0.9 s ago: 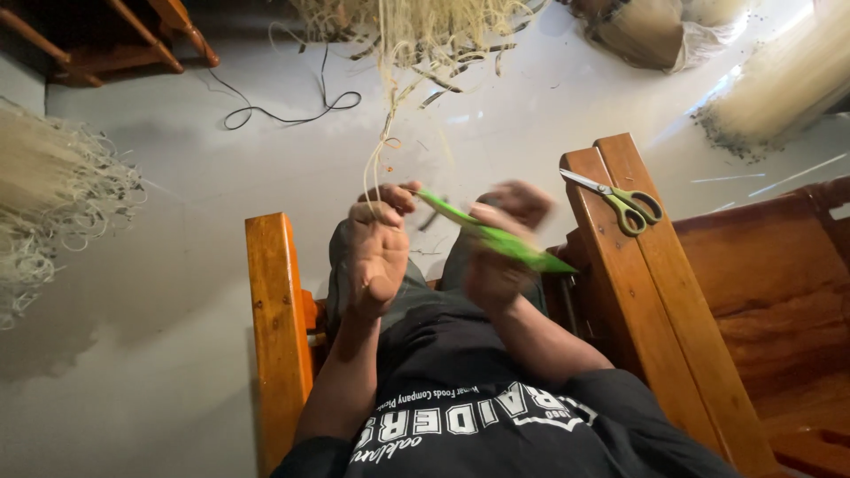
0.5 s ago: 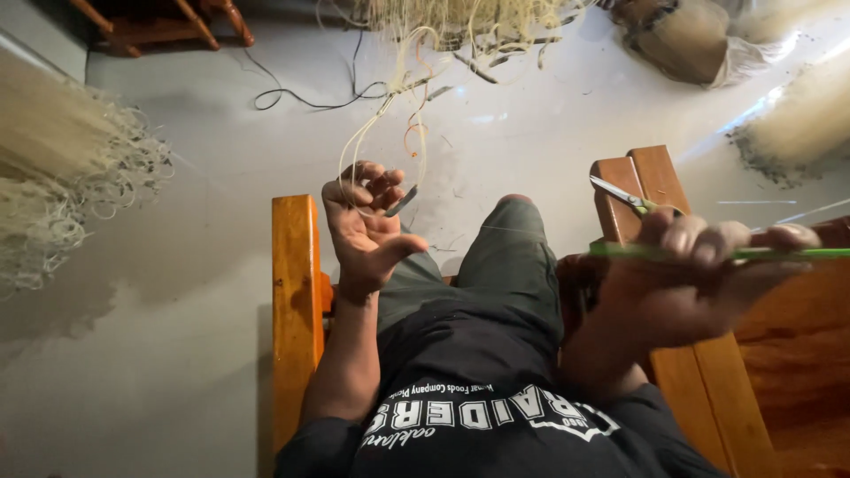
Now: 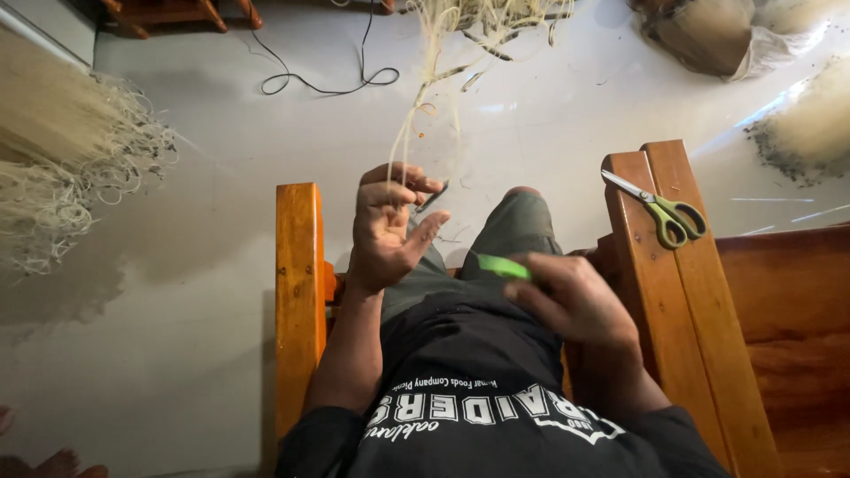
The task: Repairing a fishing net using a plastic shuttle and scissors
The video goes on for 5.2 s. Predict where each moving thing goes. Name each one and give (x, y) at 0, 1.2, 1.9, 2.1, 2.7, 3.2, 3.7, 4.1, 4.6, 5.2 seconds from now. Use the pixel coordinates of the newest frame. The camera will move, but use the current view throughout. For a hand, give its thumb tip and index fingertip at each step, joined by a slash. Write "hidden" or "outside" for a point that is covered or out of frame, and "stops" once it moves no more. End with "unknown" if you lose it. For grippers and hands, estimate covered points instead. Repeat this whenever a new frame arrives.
green plastic netting shuttle: (511, 270) (590, 191) (608, 216) (531, 312) (623, 390) (512, 393) (501, 173) (496, 168) (452, 237) (478, 256)
pale fishing net with weighted cord: (418, 106) (430, 113) (409, 104) (407, 102) (415, 100) (439, 99) (420, 92) (436, 96) (464, 74) (404, 56)
left hand: (450, 215)/(408, 199) (455, 236)/(440, 212) (411, 202)/(400, 195) (405, 197)/(394, 190) (411, 188)/(410, 195) (466, 189)/(462, 187) (437, 189)/(422, 179) (452, 194)/(436, 181) (473, 169)/(462, 163) (393, 142)/(379, 138)
right hand: (509, 297)/(509, 287) (588, 219)/(540, 193) (564, 252)/(574, 257) (530, 314)/(515, 305) (562, 377)/(525, 366) (500, 388)/(460, 348) (511, 166)/(514, 156) (496, 176)/(499, 147) (450, 234)/(457, 250) (462, 266)/(466, 280)

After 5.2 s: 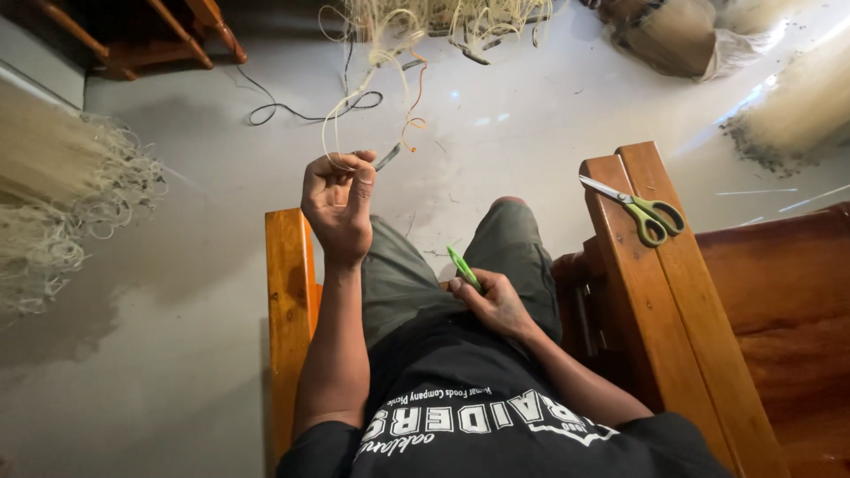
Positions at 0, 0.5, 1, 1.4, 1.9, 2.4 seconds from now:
green plastic netting shuttle: (465, 270) (477, 267) (477, 192) (488, 165) (462, 180) (405, 288)
pale fishing net with weighted cord: (375, 86) (379, 100) (381, 109) (392, 119) (399, 120) (410, 102)
left hand: (370, 167)/(357, 164) (372, 182)/(360, 181) (384, 213)/(375, 202) (410, 230)/(405, 215) (415, 233)/(411, 220) (426, 207)/(415, 192)
right hand: (450, 281)/(455, 294) (474, 282)/(483, 287) (482, 191)/(477, 168) (458, 163)/(473, 160) (452, 178)/(471, 164) (428, 308)/(430, 267)

